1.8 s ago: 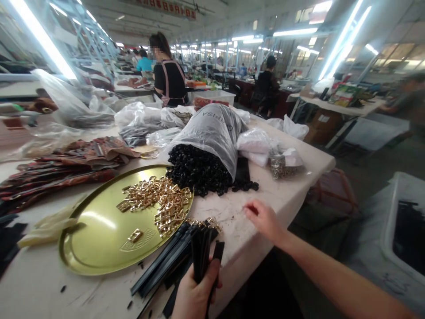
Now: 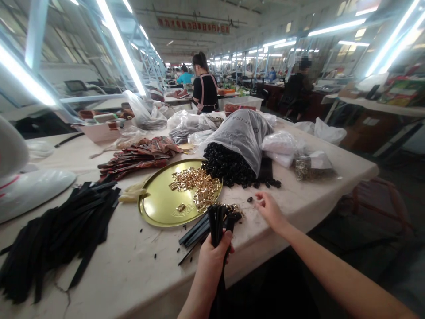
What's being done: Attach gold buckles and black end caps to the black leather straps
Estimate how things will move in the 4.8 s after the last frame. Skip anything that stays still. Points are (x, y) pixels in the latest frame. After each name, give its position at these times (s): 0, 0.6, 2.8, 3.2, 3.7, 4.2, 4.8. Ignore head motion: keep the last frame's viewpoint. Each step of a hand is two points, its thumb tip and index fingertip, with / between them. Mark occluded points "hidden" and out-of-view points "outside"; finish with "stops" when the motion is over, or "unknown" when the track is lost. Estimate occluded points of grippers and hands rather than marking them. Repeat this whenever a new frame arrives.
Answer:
bundle of black leather straps: (216, 230) (226, 223) hidden (243, 251) (244, 258) (241, 249) (248, 251)
black leather strap: (230, 225) (238, 223) (259, 251) (257, 261) (261, 262) (256, 259) (262, 253)
left hand: (231, 231)/(226, 234) (240, 227)/(236, 230) unknown
right hand: (255, 204)/(253, 197) (250, 200)/(246, 196) (261, 241)/(253, 238) (261, 266)/(267, 259) (260, 260)/(257, 254) (259, 256)/(257, 255) (255, 254)/(253, 252)

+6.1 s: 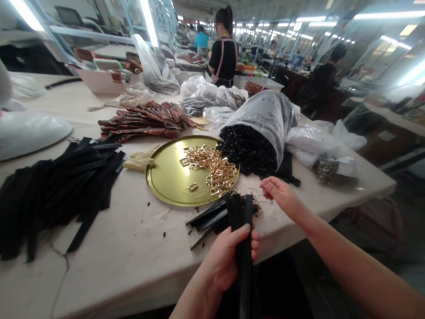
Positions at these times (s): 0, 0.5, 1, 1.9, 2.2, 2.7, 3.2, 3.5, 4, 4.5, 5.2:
bundle of black leather straps: (240, 235) (250, 226) (260, 234) (261, 234) (256, 234) (255, 235) (249, 232) (235, 220) (227, 222) (200, 215) (200, 223)
black leather strap: (248, 213) (260, 212) (277, 225) (278, 235) (271, 237) (266, 229) (266, 220) (245, 208) (240, 212) (215, 205) (217, 209)
small black end cap: hidden (296, 184) (300, 181) (286, 223) (279, 224) hidden hidden hidden hidden hidden hidden
left hand: (251, 227)/(252, 228) (260, 220)/(262, 225) (276, 234)/(272, 237) (275, 248)/(270, 245) (264, 247)/(264, 244) (265, 241)/(265, 242) (258, 241)/(258, 226) (248, 228)/(245, 217) (236, 226)/(235, 220) (218, 215)/(216, 219) (226, 220)/(223, 224)
right hand: (265, 183)/(263, 189) (293, 187)/(294, 183) (299, 188)/(301, 186) (290, 225)/(288, 224) (282, 230)/(277, 221) (273, 229)/(270, 225) (262, 227)/(257, 225) (245, 223)/(242, 226) (232, 216)/(236, 221) (223, 175)/(224, 169) (236, 184)/(235, 178)

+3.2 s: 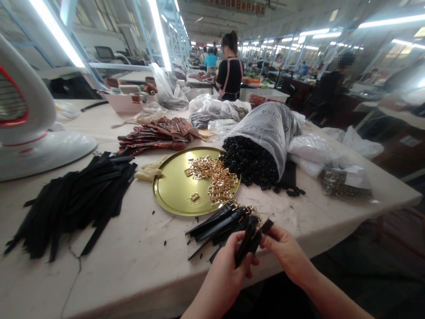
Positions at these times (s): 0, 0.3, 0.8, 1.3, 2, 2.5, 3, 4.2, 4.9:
bundle of black leather straps: (244, 245) (230, 232) (223, 233) (196, 225) (192, 234) hidden hidden (256, 239) (255, 244)
black leather strap: (262, 233) (241, 220) (236, 224) (211, 216) (210, 221) hidden hidden (273, 236) (272, 246)
gold buckle: hidden hidden hidden hidden hidden hidden (244, 225) (286, 216) (278, 226)
left hand: (253, 256)/(254, 240) (242, 241)/(240, 229) (231, 239)/(231, 232) (213, 226)/(212, 230) (217, 232)/(216, 235) unknown
right hand: (256, 241)/(253, 239) (239, 236)/(237, 239) (228, 227)/(231, 233) (223, 186)/(225, 179) (235, 194)/(235, 188) (229, 185)/(227, 188) (246, 236)/(239, 231) (294, 215)/(289, 214) (284, 227)/(283, 230)

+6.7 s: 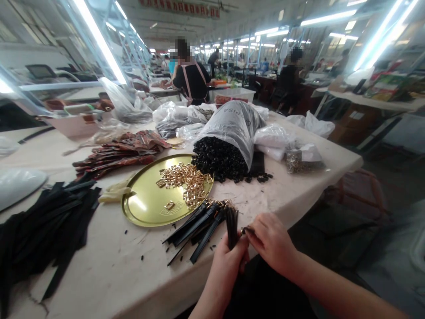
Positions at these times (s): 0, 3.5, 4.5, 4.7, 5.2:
bundle of black leather straps: (232, 233) hidden (246, 241) (244, 239) (239, 238)
black leather strap: (244, 233) (254, 222) (258, 255) (254, 254) (249, 239)
gold buckle: (244, 230) hidden (255, 253) (251, 247) (258, 228)
right hand: (250, 233)/(252, 239) (257, 230)/(252, 228) (258, 249)/(252, 249) (253, 253)/(252, 250) (250, 235)/(261, 233)

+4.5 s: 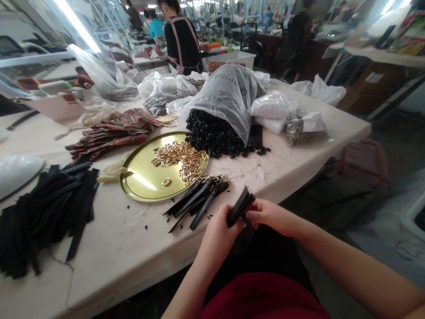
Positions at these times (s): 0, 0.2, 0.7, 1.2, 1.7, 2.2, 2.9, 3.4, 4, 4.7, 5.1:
bundle of black leather straps: (238, 210) (236, 208) (231, 207) (229, 216) (239, 222) (227, 214) (237, 208) (238, 218) (228, 218) (158, 193) (176, 207)
black leather strap: (248, 222) (245, 221) (241, 208) (243, 221) (252, 230) (241, 224) (248, 211) (252, 221) (241, 218) (181, 198) hidden
gold buckle: (246, 220) (242, 215) (250, 198) (253, 209) (257, 219) (255, 210) (252, 201) (249, 206) (244, 213) (187, 184) hidden
left hand: (240, 221)/(238, 218) (239, 219)/(237, 215) (241, 219)/(239, 209) (244, 227)/(243, 225) (250, 242)/(251, 234) (241, 225)/(243, 227) (241, 217)/(239, 213) (241, 228)/(240, 223) (233, 226)/(232, 226) (166, 196)/(166, 199) (189, 204)/(194, 202)
right hand: (247, 216)/(244, 216) (243, 220)/(243, 217) (241, 205)/(253, 203) (243, 215)/(244, 211) (252, 228)/(246, 228) (247, 223)/(245, 224) (244, 205)/(245, 205) (249, 217)/(249, 214) (236, 223)/(234, 217) (191, 196)/(190, 191) (202, 184)/(199, 188)

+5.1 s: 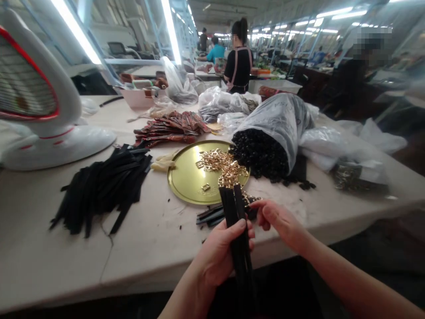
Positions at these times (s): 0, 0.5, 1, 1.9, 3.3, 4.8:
bundle of black leather straps: (232, 222) (280, 242) (269, 221) (282, 244) (274, 233) (205, 213)
black leather strap: (240, 206) (290, 227) (283, 215) (299, 233) (293, 231) (219, 204)
small black end cap: hidden (309, 186) (306, 186) (319, 227) (306, 222) hidden
left hand: (248, 223)/(249, 222) (300, 245)/(299, 242) (287, 228)/(281, 224) (303, 248)/(297, 243) (295, 244)/(288, 240) (219, 213)/(220, 215)
right hand: (263, 207)/(252, 207) (309, 192)/(305, 188) (308, 192)/(305, 185) (319, 226)/(318, 227) (308, 218)/(303, 217) (231, 178)/(231, 179)

